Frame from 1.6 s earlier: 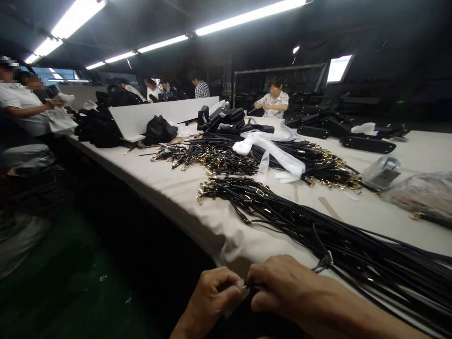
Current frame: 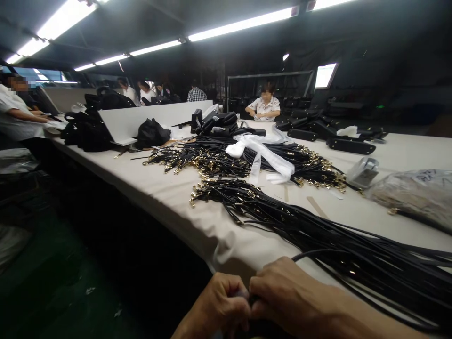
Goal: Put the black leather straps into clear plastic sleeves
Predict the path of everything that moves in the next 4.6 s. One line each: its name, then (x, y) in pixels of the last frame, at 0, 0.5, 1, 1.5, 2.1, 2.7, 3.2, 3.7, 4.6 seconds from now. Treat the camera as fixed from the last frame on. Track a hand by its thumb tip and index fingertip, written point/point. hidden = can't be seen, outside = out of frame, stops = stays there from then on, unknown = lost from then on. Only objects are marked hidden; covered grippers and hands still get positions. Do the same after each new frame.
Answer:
black leather strap with gold clasps: (268, 282) (285, 277) (284, 288) (311, 291) (332, 294) (316, 292) (322, 259) (288, 222) (249, 228)
clear plastic sleeve: (242, 299) (255, 292) (270, 283) (292, 283) (310, 289) (298, 288) (271, 268) (212, 268) (237, 252)
right hand: (259, 309)/(265, 305) (268, 297)/(267, 295) (282, 288)/(279, 294) (307, 292)/(306, 297) (335, 304)/(333, 309) (320, 295)/(316, 294) (358, 245)/(356, 244) (353, 195)/(351, 207) (267, 194)/(278, 195)

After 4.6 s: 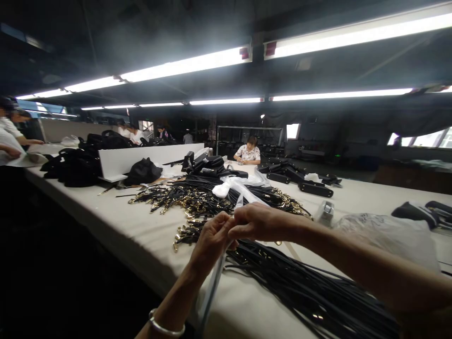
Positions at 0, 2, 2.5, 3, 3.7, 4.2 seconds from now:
black leather strap with gold clasps: (221, 259) (299, 263) (228, 280) (237, 282) stops
clear plastic sleeve: (213, 282) (300, 262) (228, 279) hidden hidden hidden
clear plastic sleeve: hidden hidden hidden hidden (272, 210) (269, 225)
left hand: (234, 220)/(231, 233) (212, 233)/(213, 234) (198, 246)/(203, 250) (231, 238)/(236, 236) (256, 217)/(258, 219) (267, 225)/(272, 224)

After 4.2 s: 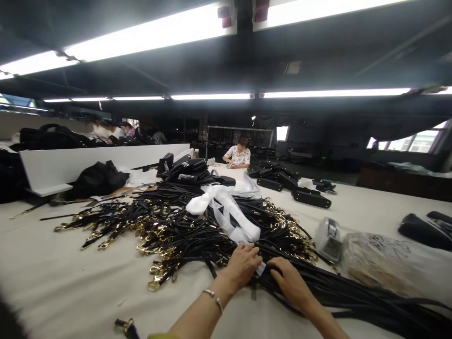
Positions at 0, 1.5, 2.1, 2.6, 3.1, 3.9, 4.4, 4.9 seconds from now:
black leather strap with gold clasps: hidden (275, 287) outside hidden hidden hidden outside outside
clear plastic sleeve: (260, 267) outside hidden hidden hidden hidden hidden outside
left hand: (256, 267)/(264, 266) outside outside unknown
right hand: (273, 268)/(267, 265) (273, 297)/(273, 293) outside unknown

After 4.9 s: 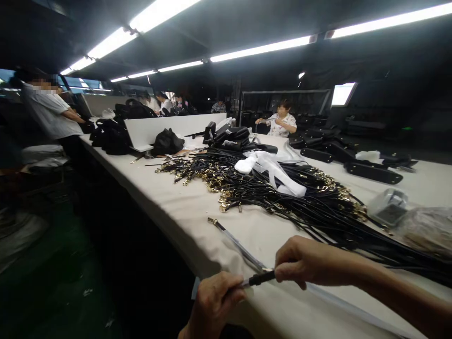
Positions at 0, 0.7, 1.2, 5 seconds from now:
black leather strap with gold clasps: (268, 276) (301, 293) (328, 302) (208, 153)
clear plastic sleeve: (237, 286) (259, 308) (282, 287) (192, 256)
left hand: (245, 291)/(246, 284) (285, 309)/(281, 297) (296, 303)/(301, 294) (209, 162)/(210, 164)
right hand: (278, 277)/(286, 288) (297, 312)/(303, 312) (325, 288)/(318, 313) unknown

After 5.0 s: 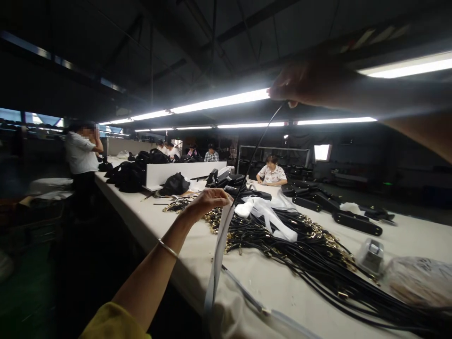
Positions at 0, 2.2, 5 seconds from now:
black leather strap with gold clasps: (237, 198) (278, 286) (278, 286)
clear plastic sleeve: (218, 259) (280, 289) (280, 289)
left hand: (230, 202)/(229, 203) (241, 262)/(244, 258) (220, 241)/(219, 240)
right hand: (269, 99)/(272, 101) (335, 266)/(335, 267) (287, 274)/(287, 282)

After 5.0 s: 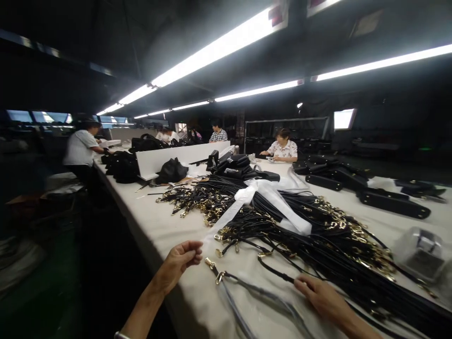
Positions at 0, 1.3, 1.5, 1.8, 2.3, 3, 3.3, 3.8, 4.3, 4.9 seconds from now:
black leather strap with gold clasps: (297, 282) (293, 278) (305, 330) outside outside (265, 336) outside outside outside outside
clear plastic sleeve: (222, 222) (179, 306) (165, 333) outside outside outside outside outside outside outside
right hand: (295, 282)/(295, 289) (262, 263)/(255, 253) (253, 283)/(248, 276) outside/(246, 338) unknown

